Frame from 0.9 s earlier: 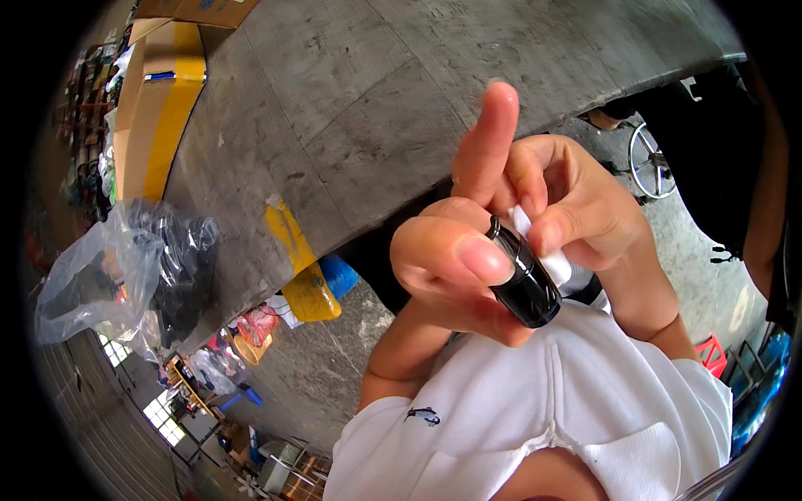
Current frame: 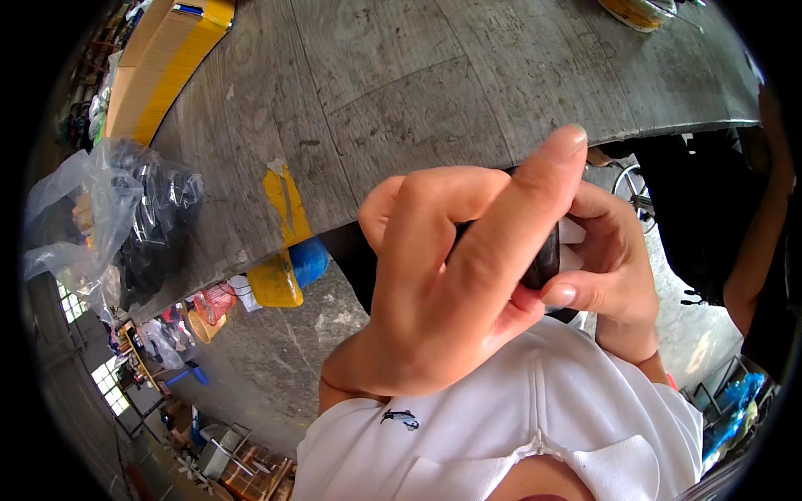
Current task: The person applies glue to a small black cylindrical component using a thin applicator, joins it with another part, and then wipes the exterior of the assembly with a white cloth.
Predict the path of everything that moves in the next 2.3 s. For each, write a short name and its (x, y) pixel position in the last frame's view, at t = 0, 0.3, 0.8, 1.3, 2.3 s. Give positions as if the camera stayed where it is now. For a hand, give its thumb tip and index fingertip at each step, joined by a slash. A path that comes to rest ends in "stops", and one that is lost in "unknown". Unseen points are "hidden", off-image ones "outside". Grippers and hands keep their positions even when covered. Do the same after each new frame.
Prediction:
glossy black cylindrical component: (543, 254) (526, 241) (529, 246) (498, 227) (410, 145)
small white cloth: (570, 240) (567, 239) (558, 256) (558, 241) (555, 270)
left hand: (522, 276)/(566, 147) (532, 309)/(493, 206) (530, 326)/(497, 213) (517, 337)/(387, 151) (435, 195)/(324, 122)
right hand: (551, 301)/(536, 241) (580, 273)/(541, 229) (536, 283)/(532, 302) (572, 237)/(574, 223) (568, 311)/(573, 276)

